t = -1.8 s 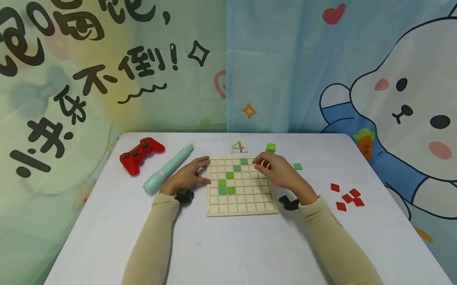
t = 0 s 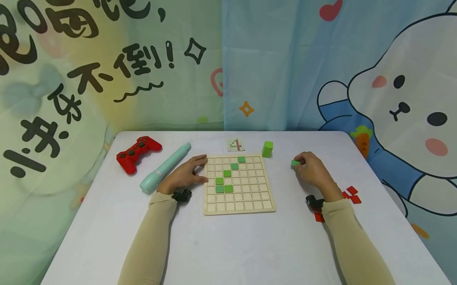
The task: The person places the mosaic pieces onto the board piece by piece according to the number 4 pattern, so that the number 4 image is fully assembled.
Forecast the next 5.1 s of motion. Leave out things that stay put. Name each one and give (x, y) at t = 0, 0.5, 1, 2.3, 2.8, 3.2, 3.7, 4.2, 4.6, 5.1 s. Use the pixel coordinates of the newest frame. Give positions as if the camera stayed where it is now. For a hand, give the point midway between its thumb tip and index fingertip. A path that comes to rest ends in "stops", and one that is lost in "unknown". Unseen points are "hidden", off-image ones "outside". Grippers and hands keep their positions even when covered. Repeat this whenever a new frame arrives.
green square mosaic tile: (295, 163) (269, 165) (243, 184) (238, 188) stops
right hand: (298, 162) (274, 165) (248, 184) (244, 184) (300, 169) (359, 182) (361, 198) (360, 200) (360, 200) (364, 203)

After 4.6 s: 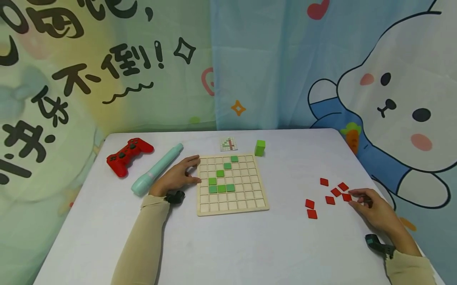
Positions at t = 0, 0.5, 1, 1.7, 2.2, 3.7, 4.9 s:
red square mosaic tile: (347, 197) (351, 200) (322, 179) (243, 163) (236, 164) stops
right hand: (350, 196) (355, 199) (327, 178) (251, 162) (242, 164) (331, 195) (318, 203)

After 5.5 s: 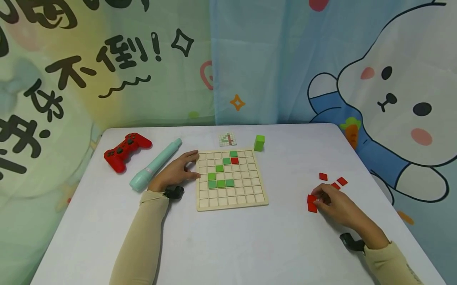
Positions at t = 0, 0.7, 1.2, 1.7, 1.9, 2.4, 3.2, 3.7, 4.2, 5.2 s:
red square mosaic tile: (311, 199) (310, 200) (312, 199) (301, 180) (279, 171) (242, 162) (236, 166) stops
right hand: (316, 199) (315, 199) (317, 198) (306, 179) (285, 170) (248, 161) (243, 165) (244, 165) (296, 177) (316, 208)

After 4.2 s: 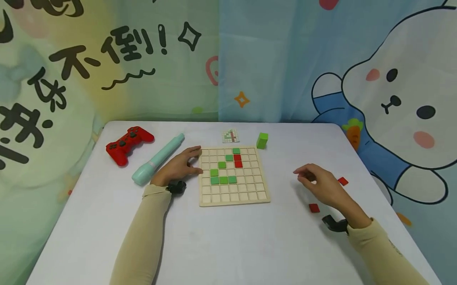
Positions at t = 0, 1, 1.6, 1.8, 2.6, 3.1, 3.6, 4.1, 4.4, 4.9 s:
red square mosaic tile: (314, 208) (315, 208) (318, 206) (313, 197) (252, 167) (239, 170) stops
right hand: (299, 176) (318, 207) (321, 205) (316, 197) (257, 168) (245, 171) (244, 172) (244, 171) (255, 163) (318, 172)

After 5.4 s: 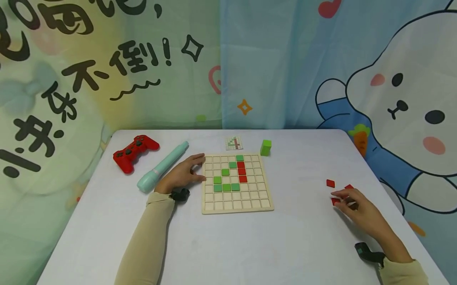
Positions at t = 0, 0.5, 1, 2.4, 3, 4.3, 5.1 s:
red square mosaic tile: (336, 201) (337, 203) (337, 204) (294, 191) (248, 183) (244, 187) (244, 187)
right hand: (335, 198) (337, 204) (340, 204) (296, 193) (252, 185) (289, 177) (356, 185)

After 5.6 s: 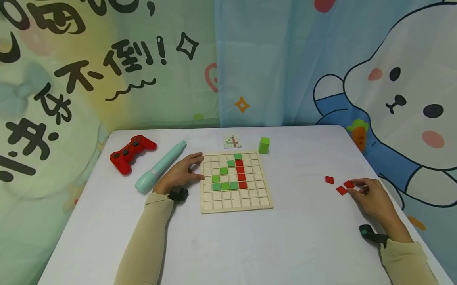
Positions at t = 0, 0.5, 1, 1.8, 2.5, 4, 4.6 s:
red square mosaic tile: (348, 184) (350, 185) (340, 181) (252, 191) (244, 193) stops
right hand: (353, 185) (354, 186) (343, 182) (257, 191) (249, 195) (350, 182) (345, 188)

